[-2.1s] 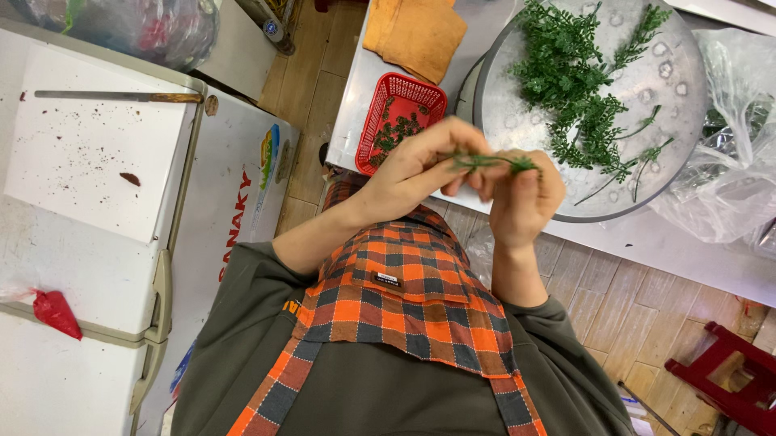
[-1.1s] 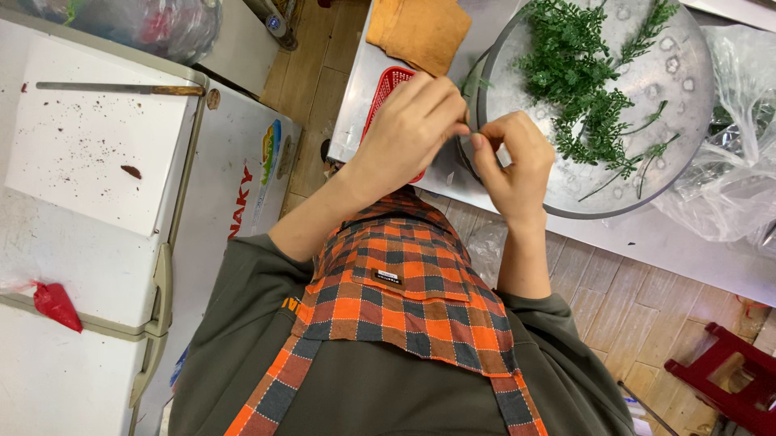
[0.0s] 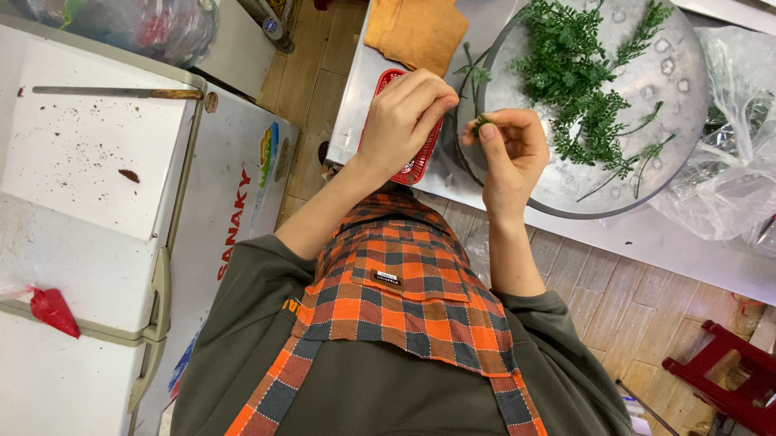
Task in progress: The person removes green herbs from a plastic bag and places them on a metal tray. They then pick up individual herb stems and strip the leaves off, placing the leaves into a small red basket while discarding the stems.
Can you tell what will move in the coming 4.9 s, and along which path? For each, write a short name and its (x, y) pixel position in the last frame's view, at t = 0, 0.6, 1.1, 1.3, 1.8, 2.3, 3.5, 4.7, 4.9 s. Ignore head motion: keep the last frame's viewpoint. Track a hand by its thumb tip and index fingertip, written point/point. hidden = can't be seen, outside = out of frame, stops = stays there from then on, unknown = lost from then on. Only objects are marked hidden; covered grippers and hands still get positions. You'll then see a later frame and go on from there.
green herb sprig: (475, 97) (463, 123) (466, 156) (464, 154) (453, 193) (478, 185) (558, 308) (548, 389) (565, 335)
left hand: (455, 105)/(449, 98) (460, 158)/(446, 132) (451, 150)/(450, 142) (448, 153)/(445, 148) (440, 186)/(436, 193) (461, 179)/(478, 153) (521, 304)/(517, 288) (503, 352)/(467, 354) (482, 297)/(447, 316)
right hand: (485, 128)/(490, 122) (462, 142)/(476, 137) (449, 170)/(466, 154) (450, 173)/(454, 169) (455, 197)/(462, 206) (494, 179)/(483, 209) (505, 311)/(496, 322) (516, 424)/(501, 402) outside

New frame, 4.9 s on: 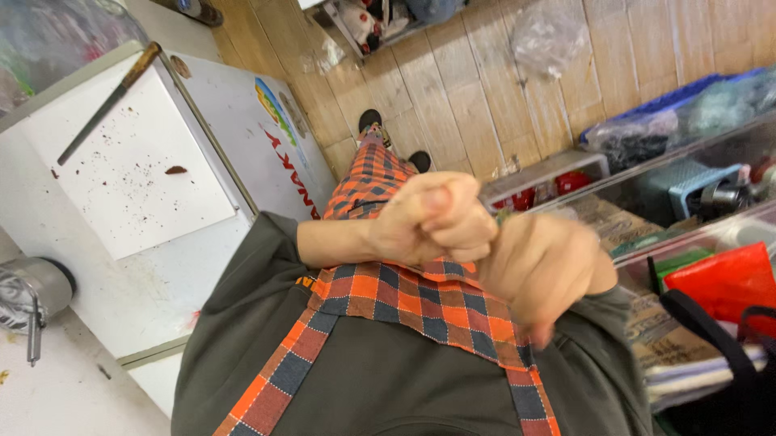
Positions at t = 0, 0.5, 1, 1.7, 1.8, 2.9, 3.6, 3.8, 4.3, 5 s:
green herb sprig: (502, 189) (492, 8) hidden hidden hidden hidden outside stops
left hand: (440, 189)/(433, 222) outside outside outside outside outside outside outside outside outside
right hand: (547, 344)/(533, 317) (507, 63)/(489, 71) outside outside outside outside outside outside outside outside

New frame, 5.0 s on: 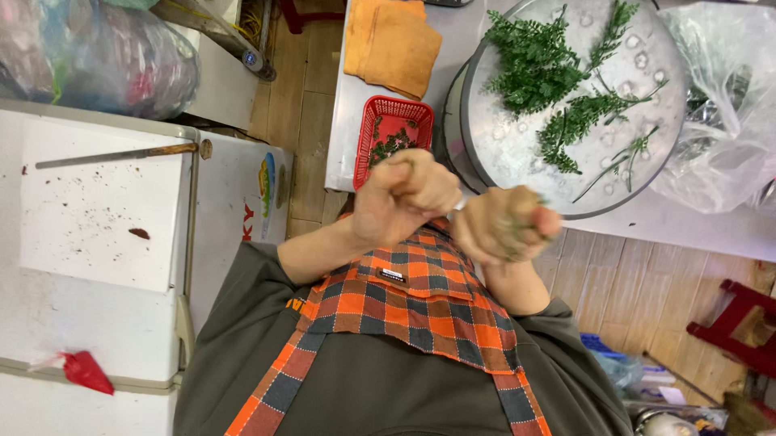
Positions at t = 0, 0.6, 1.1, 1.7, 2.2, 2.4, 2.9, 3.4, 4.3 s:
green herb sprig: (519, 220) (455, 138) (438, 203) (476, 180) (521, 189) (512, 157) (477, 138) (462, 133) (460, 164)
left hand: (406, 163)/(402, 194) (407, 137)/(417, 120) (429, 218)/(424, 204) (468, 193)/(485, 166) (430, 204)/(435, 216) (417, 141)/(421, 140) (417, 128)/(418, 117) (448, 150)/(454, 126) (447, 173)/(442, 181)
right hand: (551, 208)/(530, 233) (451, 156)/(437, 160) (453, 207)/(448, 221) (495, 172)/(488, 200) (537, 169)/(520, 207) (532, 154)/(510, 170) (492, 131)/(489, 128) (460, 151)/(480, 133) (472, 179)/(472, 195)

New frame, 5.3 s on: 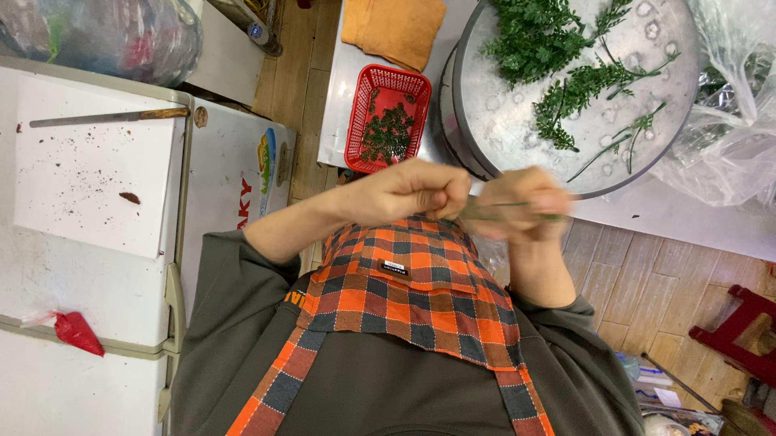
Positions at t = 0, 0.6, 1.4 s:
green herb sprig: (515, 212) (517, 125) (456, 146)
left hand: (454, 204)/(440, 219) (398, 123)/(383, 121) (443, 153)/(449, 137)
right hand: (541, 196)/(538, 217) (528, 131)/(508, 123) (460, 161)/(474, 151)

